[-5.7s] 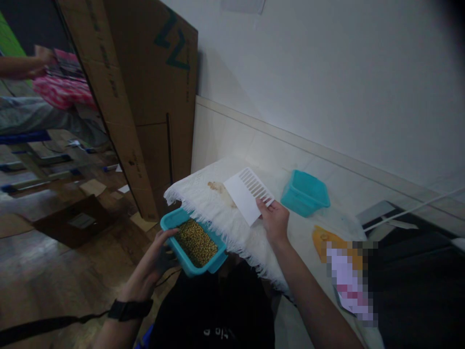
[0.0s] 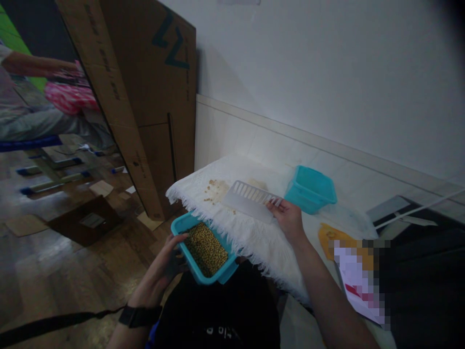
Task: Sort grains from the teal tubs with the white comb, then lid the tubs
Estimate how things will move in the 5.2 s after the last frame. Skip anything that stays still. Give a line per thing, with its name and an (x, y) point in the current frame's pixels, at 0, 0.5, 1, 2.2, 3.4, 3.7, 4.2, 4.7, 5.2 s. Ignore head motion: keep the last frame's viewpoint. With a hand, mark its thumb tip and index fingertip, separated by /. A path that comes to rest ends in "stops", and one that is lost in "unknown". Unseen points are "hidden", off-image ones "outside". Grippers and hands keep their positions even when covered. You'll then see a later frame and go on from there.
white plastic comb: (251, 201) (250, 202) (249, 202) (236, 202) (249, 204) (245, 205) (243, 205) stops
right hand: (263, 202)/(265, 203) (262, 203)/(261, 203) (259, 201)/(260, 203) (247, 199)/(250, 205) (260, 204)/(261, 206) (258, 206)/(258, 205) (255, 207)/(255, 205) (253, 204)/(254, 204) (250, 204)/(252, 206)

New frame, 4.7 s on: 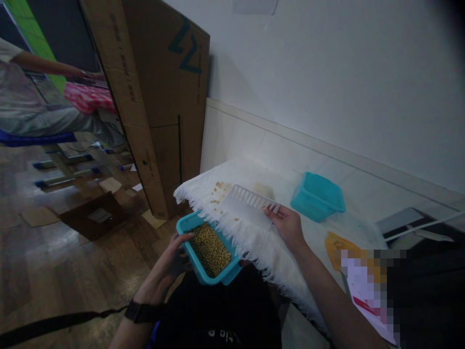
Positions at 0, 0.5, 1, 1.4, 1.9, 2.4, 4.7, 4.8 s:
teal tub of yellow beans: (209, 249) (209, 248) (209, 248) (208, 248) (209, 248) (209, 249) hidden (199, 241)
white plastic comb: (249, 207) (247, 207) (249, 203) (242, 206) (248, 211) (252, 233) (245, 205) (235, 206)
right hand: (261, 208)/(261, 208) (258, 208)/(259, 210) (260, 204)/(260, 204) (253, 207)/(255, 210) (260, 211)/(262, 213) (263, 244)/(258, 249) (249, 210)/(249, 219) (243, 211)/(242, 220)

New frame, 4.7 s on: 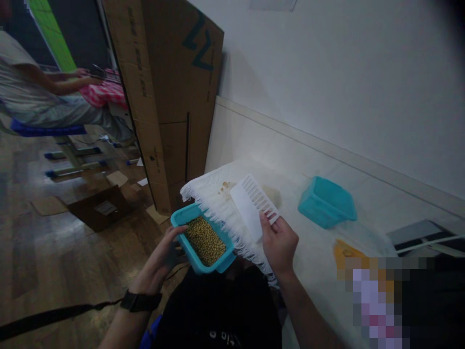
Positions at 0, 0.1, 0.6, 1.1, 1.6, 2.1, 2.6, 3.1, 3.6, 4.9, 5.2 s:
white plastic comb: (254, 207) (243, 207) (257, 211) (282, 216) (265, 212) (263, 196) (279, 197) (232, 185) (253, 181) (292, 188) (277, 196)
right hand: (258, 212)/(256, 221) (252, 213)/(249, 222) (266, 213)/(263, 223) (290, 217)/(288, 225) (272, 218)/(269, 228) (270, 198)/(269, 206) (283, 197)/(281, 206) (237, 190)/(242, 194) (257, 184)/(264, 185) (297, 191)/(303, 192) (282, 198)/(291, 201)

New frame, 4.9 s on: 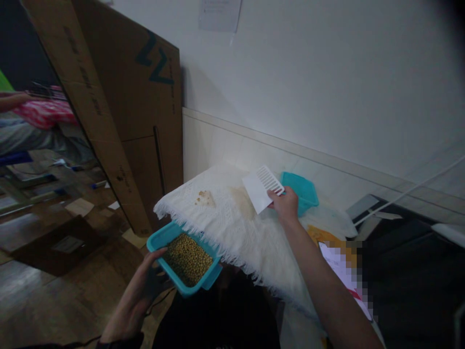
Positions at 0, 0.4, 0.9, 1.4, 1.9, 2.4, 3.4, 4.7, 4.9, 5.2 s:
white plastic comb: (262, 188) (250, 198) (212, 184) (213, 198) (216, 199) (209, 197) (215, 187) (206, 196) stops
right hand: (267, 190)/(272, 190) (255, 199)/(263, 200) (222, 187)/(221, 189) (224, 195)/(224, 197) (230, 194)/(231, 196) (212, 198)/(217, 198) (220, 191)/(224, 195) (215, 199)/(214, 201) stops

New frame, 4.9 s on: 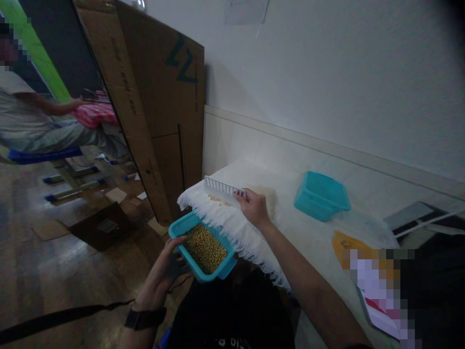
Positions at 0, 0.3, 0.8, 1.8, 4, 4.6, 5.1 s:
white plastic comb: (225, 191) (225, 191) (226, 192) (237, 187) (239, 195) stops
left hand: (188, 238)/(185, 237) (188, 238)/(184, 237) (188, 237)/(184, 238) (183, 239)/(185, 243) (176, 241)/(177, 247) stops
right hand: (235, 195)/(234, 198) (234, 195)/(234, 199) (236, 195)/(238, 201) (245, 187)/(247, 193) (254, 190)/(258, 202) stops

